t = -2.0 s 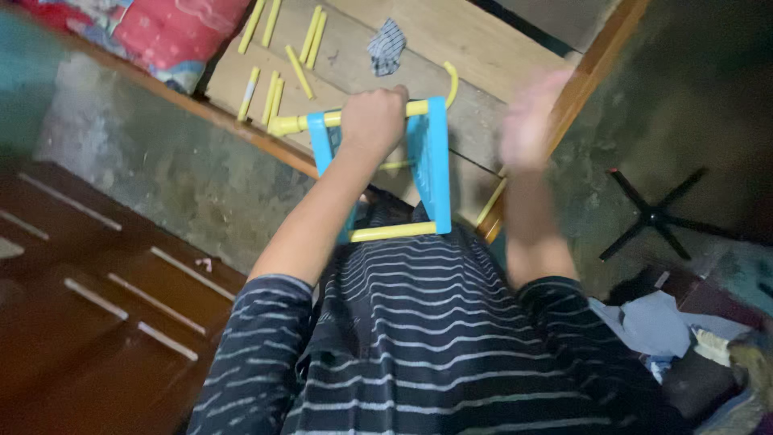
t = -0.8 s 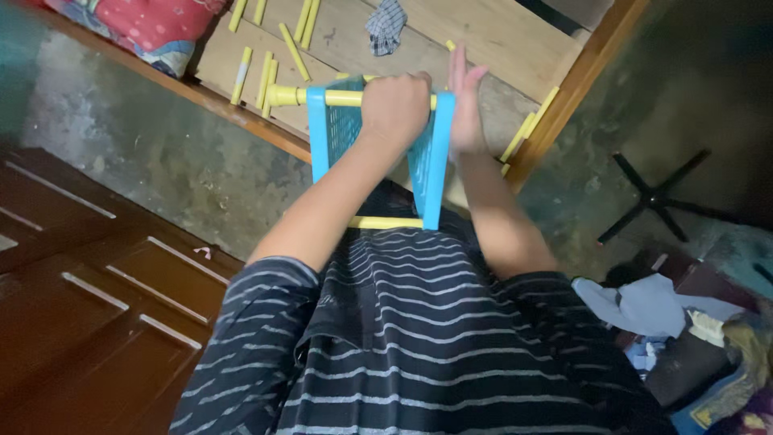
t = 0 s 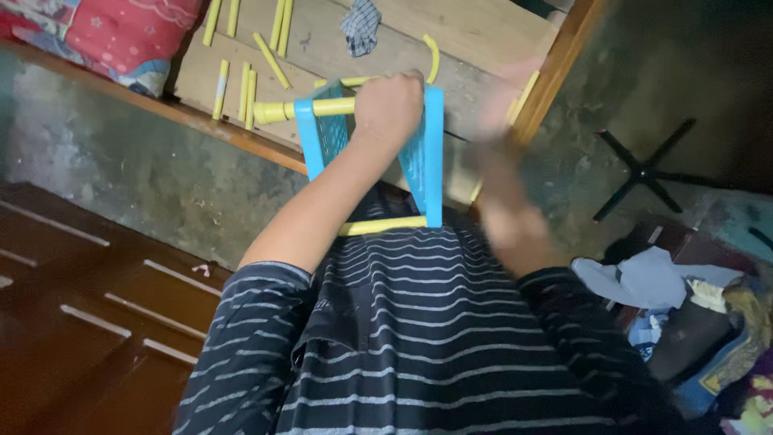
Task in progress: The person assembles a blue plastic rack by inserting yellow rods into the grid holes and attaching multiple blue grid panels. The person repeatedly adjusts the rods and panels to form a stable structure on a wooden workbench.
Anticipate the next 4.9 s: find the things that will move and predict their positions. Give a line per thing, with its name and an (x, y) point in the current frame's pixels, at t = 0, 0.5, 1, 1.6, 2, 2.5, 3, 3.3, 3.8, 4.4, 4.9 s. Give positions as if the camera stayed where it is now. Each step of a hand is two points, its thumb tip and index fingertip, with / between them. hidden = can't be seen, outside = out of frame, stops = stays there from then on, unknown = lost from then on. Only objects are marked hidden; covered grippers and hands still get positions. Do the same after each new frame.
blue plastic grid rack with yellow legs: (370, 157) (358, 149) (389, 67) (437, 51) (384, 70) (383, 78) (431, 138) (425, 142) (434, 133) (437, 131) (441, 133)
left hand: (411, 94)/(411, 97) (363, 107)/(356, 86) (282, 165)/(266, 144) (277, 47)/(293, 28) outside/(311, 17) (396, 88)/(350, 74) (478, 119)/(454, 98) (475, 122)/(453, 108) (432, 123)/(417, 84) (422, 119)/(403, 89) (413, 131)/(407, 94)
right hand: (520, 81)/(505, 47) (500, 131)/(482, 136) (479, 49)/(460, 42) (427, 165)/(433, 129) (451, 200)/(456, 154) (489, 232)/(505, 215) (536, 203)/(523, 201) (514, 208)/(500, 210) (502, 192)/(531, 190) (490, 168)/(517, 156) (502, 173)/(535, 170)

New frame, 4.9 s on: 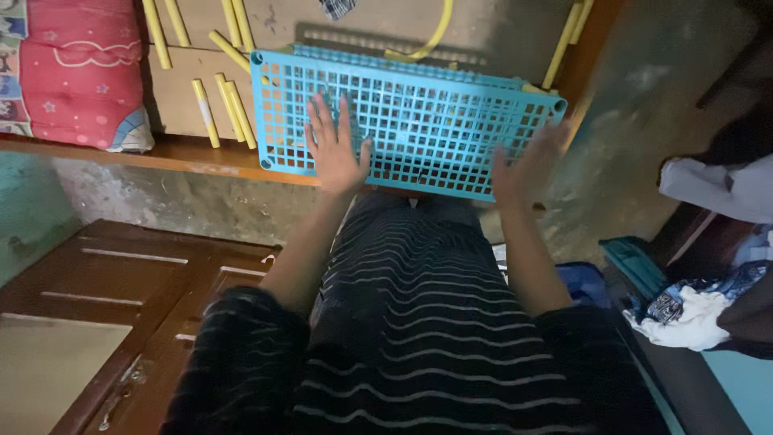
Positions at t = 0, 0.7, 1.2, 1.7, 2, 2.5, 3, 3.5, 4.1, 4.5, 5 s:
blue plastic grid rack with yellow legs: (405, 126) (374, 127) (424, 100) (394, 76) (367, 60) (394, 56) (400, 92) (409, 85) (366, 75) (395, 94) (394, 101)
straight yellow rod: (436, 77) (436, 77) (452, 90) (518, 179) (529, 148) (560, 22) (540, 99) (544, 84) (530, 148) (547, 158) (539, 153)
left hand: (369, 138)/(340, 98) (394, 104)/(374, 84) (344, 43)/(325, 58) (484, 14)/(458, 0) (425, 52)/(413, 1) (273, 91)/(260, 91) (291, 102)/(256, 95) (300, 132)/(258, 120) (366, 191)/(335, 168) (461, 173)/(448, 134) (471, 181)/(471, 139)
right hand: (503, 143)/(548, 122) (559, 146)/(534, 151) (457, 97)/(468, 88) (517, 186)/(522, 189) (522, 165)/(521, 168) (556, 57)/(548, 59) (527, 126)/(532, 125) (543, 123)/(548, 116) (543, 174)/(547, 160) (571, 183)/(571, 173) (555, 174)/(553, 166)

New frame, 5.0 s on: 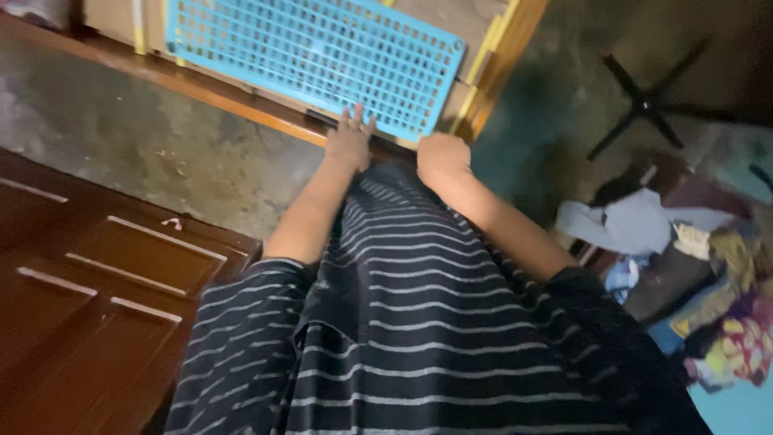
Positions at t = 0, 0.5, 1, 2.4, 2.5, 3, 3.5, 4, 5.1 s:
blue plastic grid rack with yellow legs: (312, 58) (321, 46) (311, 48) (323, 37) (321, 41) (325, 25) (328, 47) (326, 57) (324, 60)
straight yellow rod: (422, 148) (414, 144) (406, 141) hidden hidden hidden hidden hidden (424, 157)
left hand: (364, 155)/(373, 115) (358, 155)/(375, 116) (363, 157)/(367, 122) (366, 125)/(369, 120) (364, 123)/(365, 121) (362, 116)/(366, 112) (363, 111)/(363, 65) (356, 128)/(356, 80) (358, 130)/(358, 82)
right hand: (430, 159)/(431, 154) (421, 155)/(423, 156) (411, 156)/(418, 159) (419, 128)/(426, 131) (424, 125)/(429, 130) (433, 118)/(436, 121) (426, 143)/(430, 147) (427, 162)/(432, 166) (426, 180)/(431, 177)

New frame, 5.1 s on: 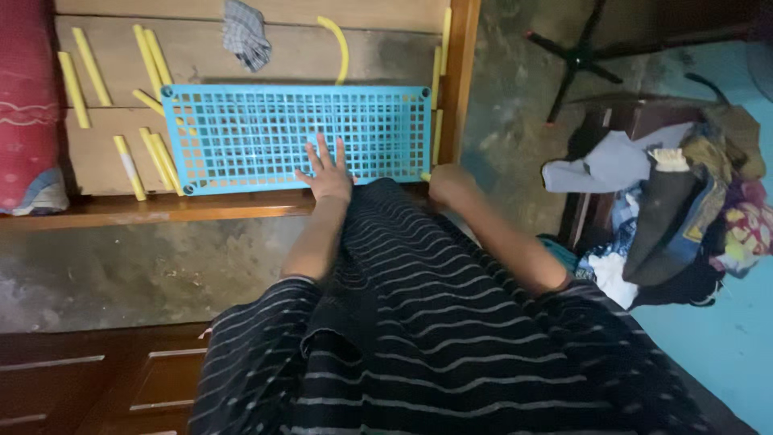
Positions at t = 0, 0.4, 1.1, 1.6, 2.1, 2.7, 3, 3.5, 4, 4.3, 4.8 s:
blue plastic grid rack with yellow legs: (302, 138) (300, 141) (309, 125) (319, 140) (317, 139) (315, 141) (310, 145) (310, 141) (316, 127) stops
straight yellow rod: (428, 178) (426, 178) (451, 168) stops
straight yellow rod: (436, 137) (436, 137) (436, 137) (453, 134) (457, 135) (464, 136) (467, 137) (492, 96) (487, 88) (479, 88) (470, 99)
left hand: (356, 182)/(339, 142) (356, 181)/(338, 141) (312, 238)/(282, 215) (390, 176)/(367, 147) (395, 184)/(368, 153) (400, 188)/(369, 153) (392, 192)/(365, 155) (387, 186)/(363, 153) (385, 192)/(372, 163) (392, 195)/(381, 166) (394, 197)/(383, 168)
right hand: (438, 196)/(440, 192) (431, 189)/(436, 185) (455, 154)/(457, 145) (436, 138)/(442, 117) (433, 133)/(446, 116) (440, 132)/(445, 119) (453, 135)/(456, 125) (477, 116)/(477, 121) (485, 99)/(480, 101) (476, 101)/(475, 95) (470, 108)/(470, 105)

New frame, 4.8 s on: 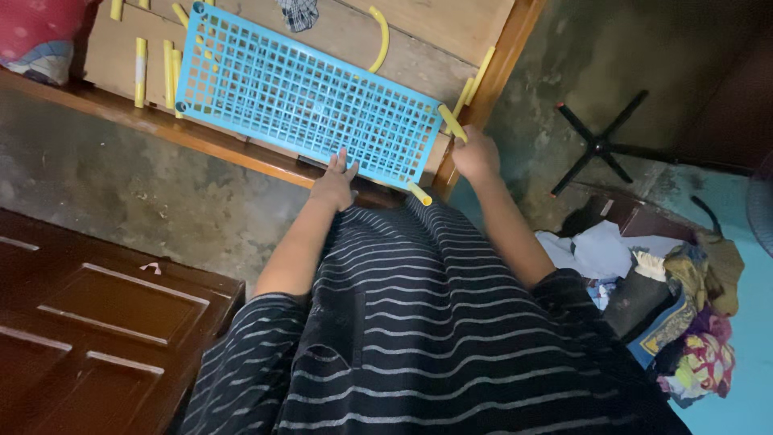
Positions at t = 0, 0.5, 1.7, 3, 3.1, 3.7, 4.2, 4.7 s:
blue plastic grid rack with yellow legs: (308, 97) (313, 106) (314, 96) (314, 96) (314, 96) (309, 111) (295, 96) (292, 109)
straight yellow rod: (453, 124) (453, 127) (441, 162) (444, 114) (439, 110) (426, 113) (429, 111) (430, 125)
left hand: (355, 195)/(357, 162) (354, 196)/(358, 164) (316, 236)/(306, 214) (319, 238)/(304, 237) (318, 217)/(305, 208) (329, 158)/(284, 140) (329, 159)/(283, 133) (338, 165)/(279, 127)
right hand: (459, 138)/(462, 135) (459, 141)/(463, 140) (436, 178)/(434, 176) (450, 133)/(449, 112) (445, 128)/(443, 110) (426, 122)/(438, 124) (439, 121)/(439, 112) (437, 137)/(440, 122)

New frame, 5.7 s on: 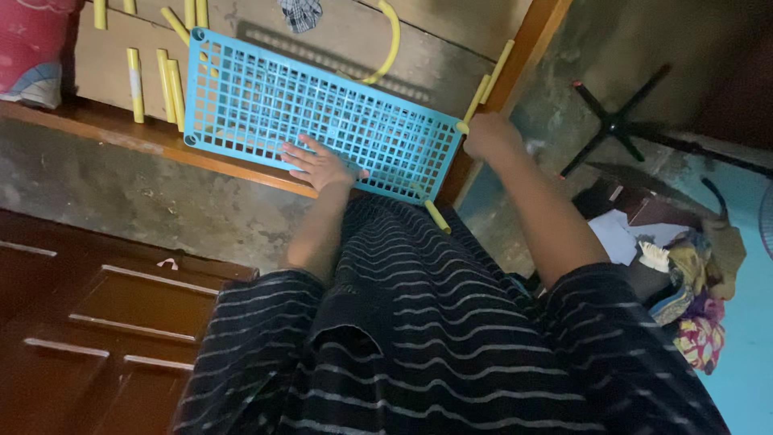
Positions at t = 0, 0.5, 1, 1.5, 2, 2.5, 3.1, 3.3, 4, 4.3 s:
blue plastic grid rack with yellow legs: (321, 118) (323, 114) (323, 114) (317, 116) (314, 117) (320, 118) (328, 121) (333, 115) (348, 120) (364, 131)
straight yellow rod: (437, 217) (437, 217) (437, 217) (437, 217) (437, 217) (437, 217) (437, 217) (437, 217) (462, 213) (470, 213)
straight yellow rod: (465, 128) (469, 129) (472, 135) (484, 124) (470, 135) (469, 134) (468, 124) (471, 122) (479, 117) (485, 124)
left hand: (367, 171)/(295, 135) (368, 169)/(298, 132) (370, 173)/(301, 135) (368, 173)/(297, 136) (366, 172)/(294, 137) (367, 175)/(297, 137) (350, 165)/(295, 141) (388, 175)/(372, 165) (454, 217)/(455, 199) (480, 216)/(468, 205)
right hand: (472, 144)/(478, 137) (484, 145)/(481, 139) (482, 146)/(485, 143) (497, 142)/(503, 137) (481, 148)/(481, 138) (481, 151)/(485, 147) (475, 138)/(478, 136) (477, 136)/(478, 131) (488, 127)/(494, 122) (494, 133)/(500, 122)

